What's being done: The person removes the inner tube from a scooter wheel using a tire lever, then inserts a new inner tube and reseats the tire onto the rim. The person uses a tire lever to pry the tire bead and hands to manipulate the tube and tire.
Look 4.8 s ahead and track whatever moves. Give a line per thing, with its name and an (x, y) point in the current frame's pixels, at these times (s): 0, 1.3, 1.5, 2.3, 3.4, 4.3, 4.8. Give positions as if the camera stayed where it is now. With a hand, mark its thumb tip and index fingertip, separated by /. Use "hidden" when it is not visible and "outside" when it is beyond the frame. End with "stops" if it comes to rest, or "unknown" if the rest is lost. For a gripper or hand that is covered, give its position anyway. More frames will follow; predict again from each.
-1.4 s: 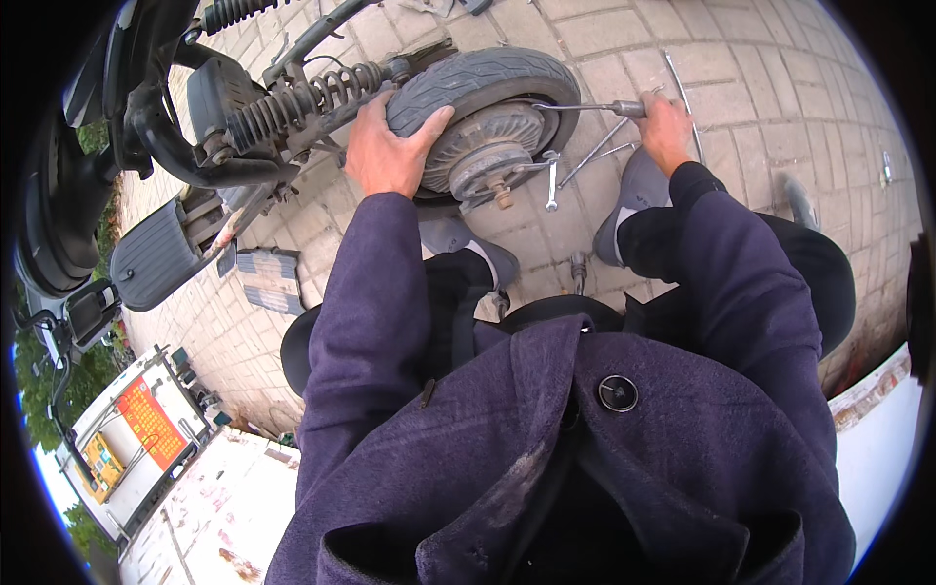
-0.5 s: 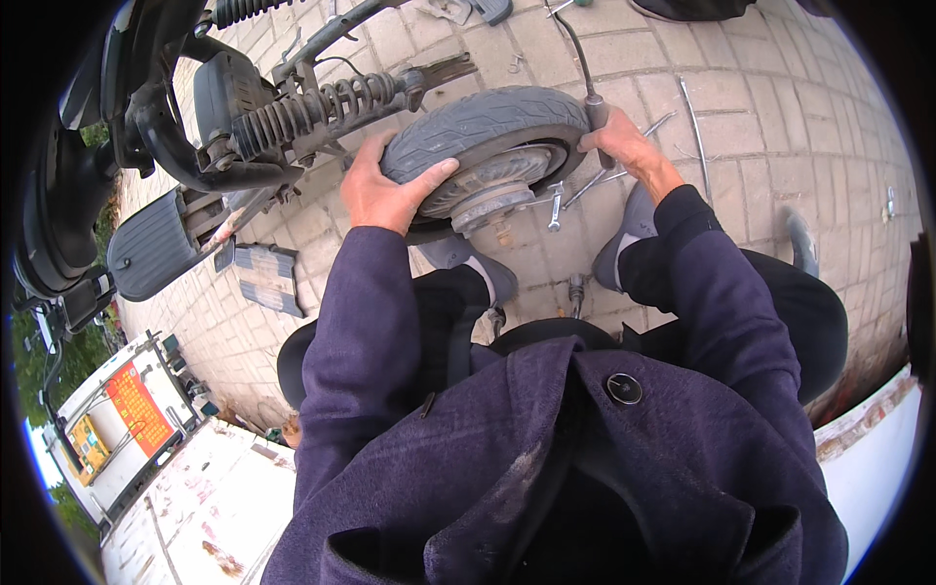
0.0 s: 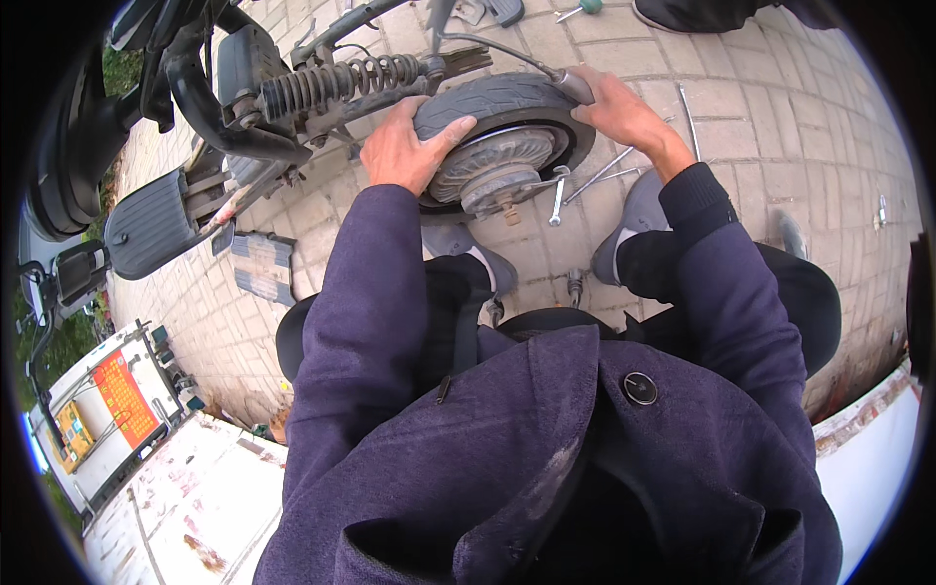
scooter wheel with tire and hub motor: (494, 143) (498, 141) (499, 136) (493, 136) (526, 158) (459, 204) (470, 195)
curved tire lever with gray handle: (553, 75) (592, 115) (581, 151) (607, 151) (618, 90) (531, 205) (537, 230)
left hand: (474, 122)/(424, 100) (489, 118)/(431, 97) (489, 105)/(431, 89) (473, 113)/(420, 91) (482, 178)/(467, 118) (418, 169)/(411, 206) (455, 175)/(426, 174)
right hand: (576, 110)/(563, 73) (640, 130)/(638, 114) (612, 199)/(616, 168) (616, 177)/(632, 173) (617, 141)/(591, 126) (553, 252)/(535, 231) (546, 276)/(539, 263)

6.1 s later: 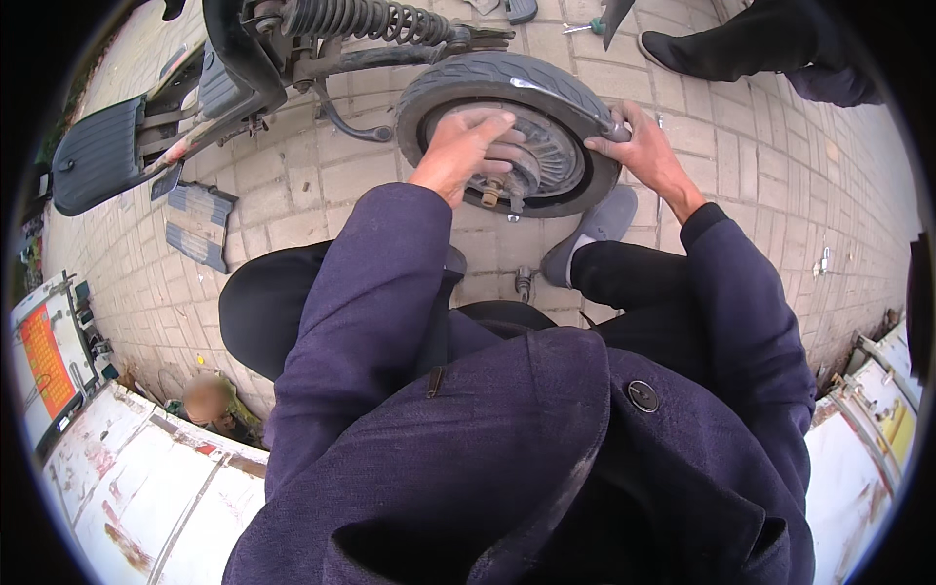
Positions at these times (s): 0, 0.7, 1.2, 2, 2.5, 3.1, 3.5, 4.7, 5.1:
scooter wheel with tire and hub motor: (507, 137) (508, 138) (510, 147) (503, 150) (512, 143) (508, 154) (526, 146) (564, 159) (572, 162)
curved tire lever with gray handle: (594, 118) (606, 83) (600, 90) (619, 129) (628, 152) stops
left hand: (510, 118)/(511, 122) (440, 128)/(404, 107) (445, 140)/(408, 116) (444, 139)/(408, 113) (457, 140)/(416, 103) (465, 93)/(478, 112) (526, 150)/(510, 147) (486, 178)/(494, 175) (529, 224)/(531, 220)
right hand: (588, 145)/(612, 125) (588, 104)/(597, 86) (579, 104)/(587, 103) (615, 124)/(622, 126) (468, 100)/(464, 114) (487, 98)/(491, 98) (574, 116)/(553, 119) unknown

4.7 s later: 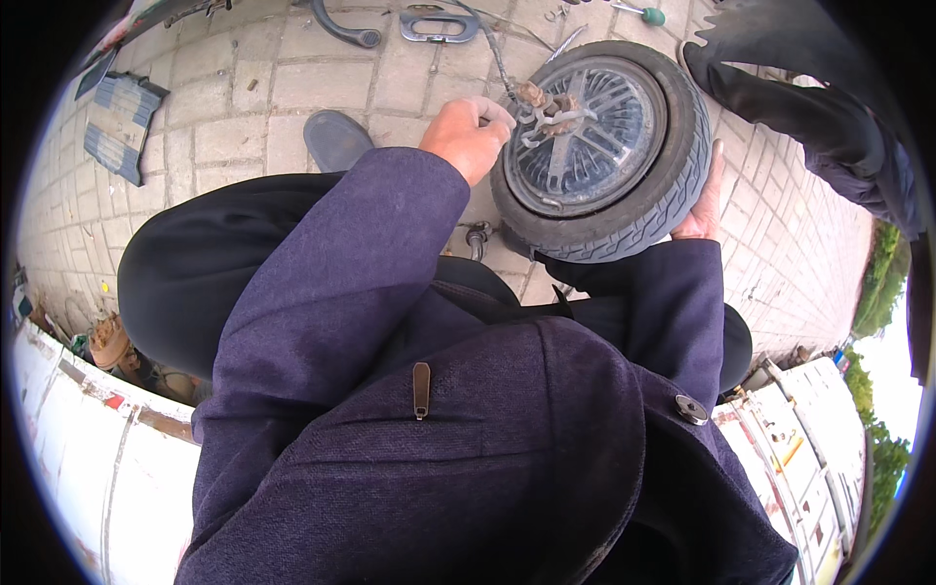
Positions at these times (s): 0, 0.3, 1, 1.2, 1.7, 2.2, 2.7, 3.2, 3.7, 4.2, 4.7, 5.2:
scooter wheel with tire and hub motor: (596, 142) (599, 146) (604, 134) (593, 124) (568, 104) (564, 100) (554, 111) (559, 103) (564, 111) (548, 104) (532, 97) (519, 106)
left hand: (501, 130)/(506, 128) (532, 196)/(530, 189) (535, 186)/(522, 179) (549, 166)/(507, 145) (542, 158)/(486, 77) (532, 146)/(476, 57) (494, 131)/(468, 27) (502, 127)/(489, 22) (503, 125)/(487, 19) (498, 113)/(477, 14) (493, 107)/(473, 8) (486, 61)/outside

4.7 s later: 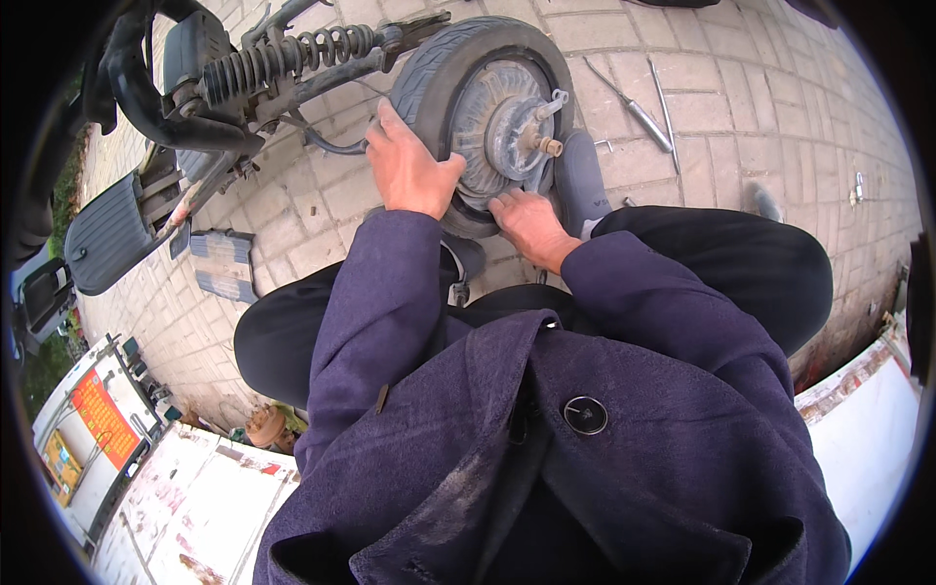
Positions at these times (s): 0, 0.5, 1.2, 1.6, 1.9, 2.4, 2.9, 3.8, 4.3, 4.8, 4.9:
scooter wheel with tire and hub motor: (486, 126) (484, 138) (468, 143) (469, 141) (469, 144) (470, 145) stops
left hand: (450, 155)/(379, 103) (429, 124)/(394, 71) (483, 230)/(485, 202) (475, 244)/(478, 232) (478, 240)/(480, 232) (489, 251)/(484, 229) (486, 244)/(487, 230) (494, 253)/(490, 236) stops
right hand: (507, 232)/(498, 211) (485, 248)/(484, 224) (529, 220)/(518, 214) (523, 232)/(516, 224) (524, 230)/(521, 226) (519, 241)/(518, 225) (509, 246)/(508, 230) (514, 253)/(511, 219) (507, 251)/(502, 224) (510, 260)/(509, 228) (510, 259)/(510, 228)

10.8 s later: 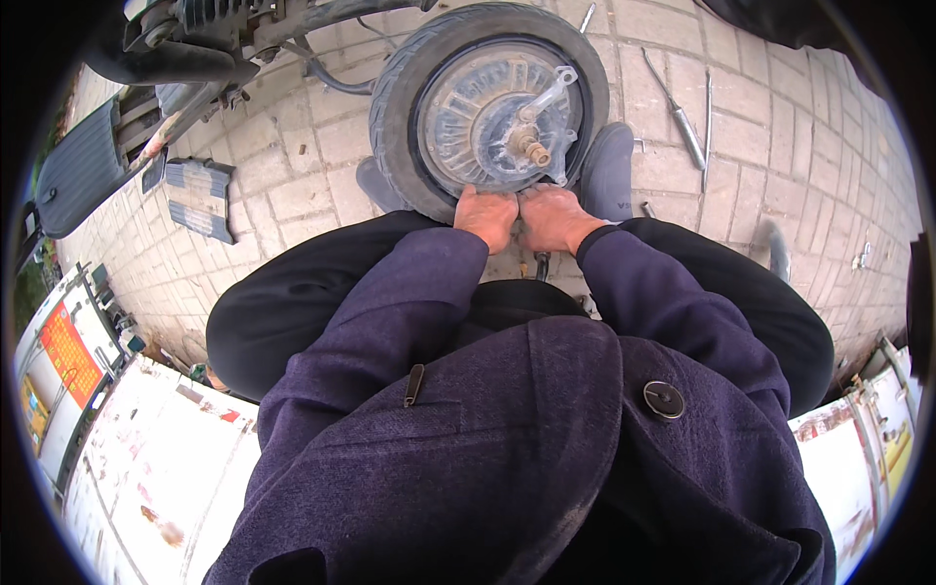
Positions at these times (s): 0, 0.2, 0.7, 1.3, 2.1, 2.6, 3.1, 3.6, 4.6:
left hand: (502, 237)/(502, 207) (500, 236)/(502, 207) (502, 229)/(504, 209) (502, 240)/(503, 212) (505, 234)/(502, 209) (507, 241)/(503, 209) (505, 234)/(501, 209) (507, 236)/(506, 209) (503, 198)/(503, 198)
right hand: (525, 241)/(527, 212) (524, 238)/(538, 220) (517, 238)/(516, 201) (519, 239)/(519, 199) (524, 230)/(523, 202) (522, 241)/(525, 205) (517, 231)/(517, 201) (521, 221)/(518, 196) (518, 200)/(525, 195)

